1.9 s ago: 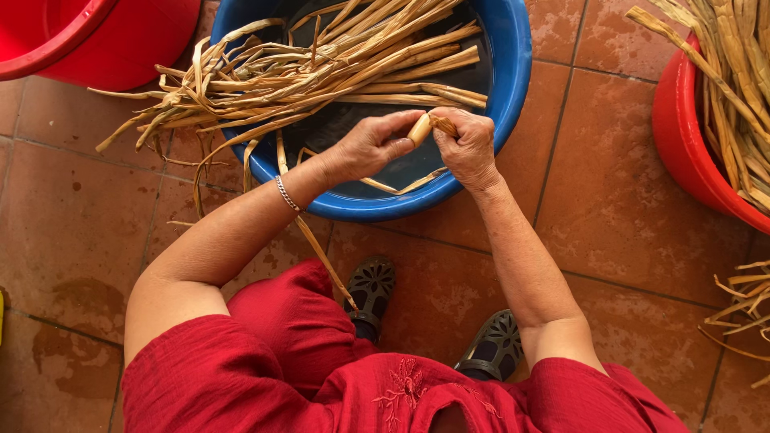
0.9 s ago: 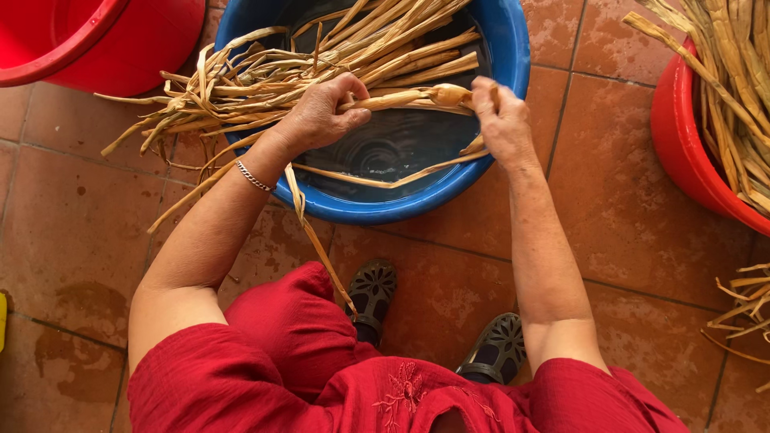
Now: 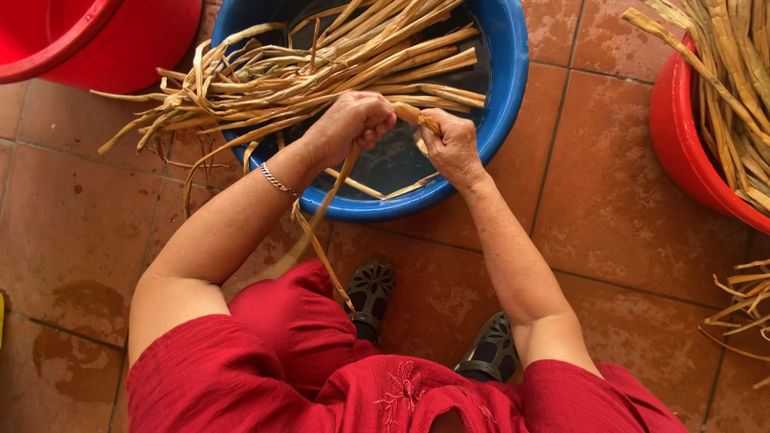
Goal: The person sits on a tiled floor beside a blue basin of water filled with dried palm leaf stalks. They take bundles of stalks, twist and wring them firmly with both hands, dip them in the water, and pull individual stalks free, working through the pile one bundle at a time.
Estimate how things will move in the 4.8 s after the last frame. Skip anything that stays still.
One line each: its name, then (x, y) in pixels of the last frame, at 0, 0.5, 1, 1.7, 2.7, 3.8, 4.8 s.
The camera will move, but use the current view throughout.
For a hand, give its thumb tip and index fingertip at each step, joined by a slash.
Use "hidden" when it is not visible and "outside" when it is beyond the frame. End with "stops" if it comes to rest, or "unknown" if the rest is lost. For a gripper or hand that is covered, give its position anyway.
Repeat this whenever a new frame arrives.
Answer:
small bundle of dried palm stalks: (407, 114) (413, 124) (417, 139) (412, 182) (418, 168) (467, 134) (412, 177)
left hand: (391, 114)/(391, 123) (399, 120)/(393, 119) (414, 145)/(418, 128) (332, 128)/(326, 125) (410, 173)/(405, 168) (436, 158)/(428, 156) (373, 70)/(374, 54)
right hand: (422, 121)/(418, 114) (417, 126)/(415, 124) (411, 136)/(413, 130) (508, 73)/(490, 73) (446, 113)/(448, 106) (599, 47)/(587, 68) (439, 101)/(423, 114)

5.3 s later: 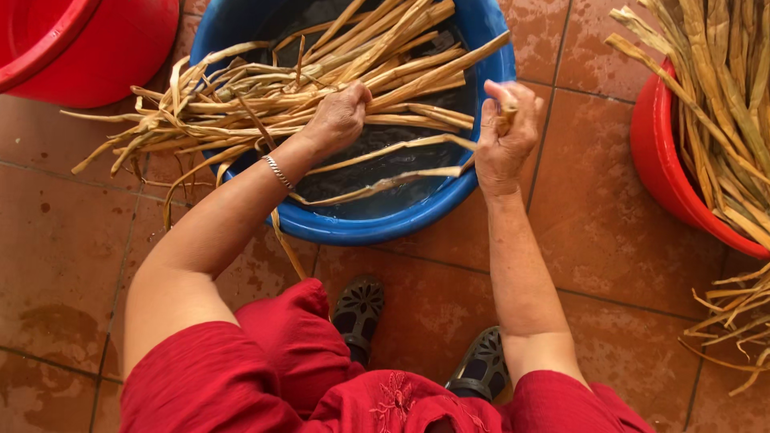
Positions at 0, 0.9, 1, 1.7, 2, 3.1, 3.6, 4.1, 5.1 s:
small bundle of dried palm stalks: (421, 176) (402, 134) (405, 147) (406, 143) (389, 130) (366, 148) (366, 144) (380, 126) (453, 143)
left hand: (366, 99)/(369, 96) (356, 132)/(358, 130) (367, 152)/(365, 159) (378, 148)/(375, 152) (374, 128)/(365, 116) (348, 158)/(362, 130) (354, 155)/(363, 129) (365, 113)/(369, 105) (429, 144)/(430, 122)
right hand: (486, 102)/(484, 89) (440, 136)/(434, 142) (442, 133)/(437, 135) (429, 140)/(428, 141) (409, 154)/(408, 141) (370, 148)/(370, 136) (363, 141)/(367, 135) (404, 123)/(403, 110) (508, 97)/(488, 91)

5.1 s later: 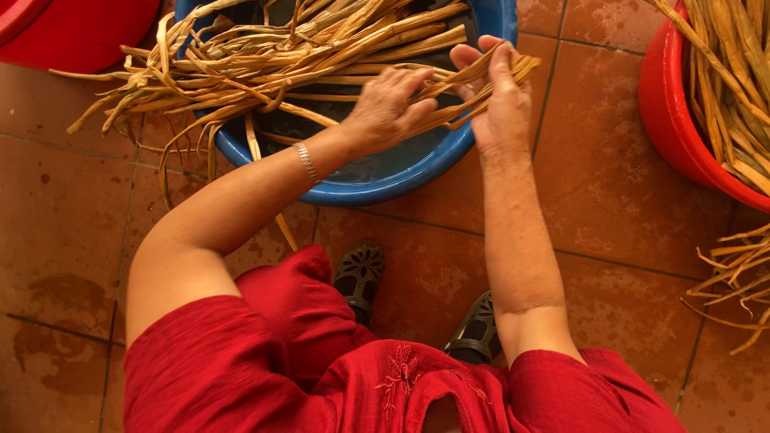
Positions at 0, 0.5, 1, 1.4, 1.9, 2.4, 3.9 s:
small bundle of dried palm stalks: (451, 102) (476, 95) (488, 101) (497, 99) (506, 115) (447, 135) (423, 78)
left hand: (427, 104)/(428, 81) (465, 91)/(464, 107) (456, 122)/(448, 123) (453, 128)/(442, 128) (365, 168)/(361, 161) (355, 93)/(369, 84) (384, 69)/(381, 70)
right hand: (509, 49)/(488, 44) (523, 45)/(506, 48) (596, 19)/(578, 23) (649, 14)/(631, 11) (747, 75)/(743, 63) (536, 62)/(534, 58) (454, 89)/(449, 92)

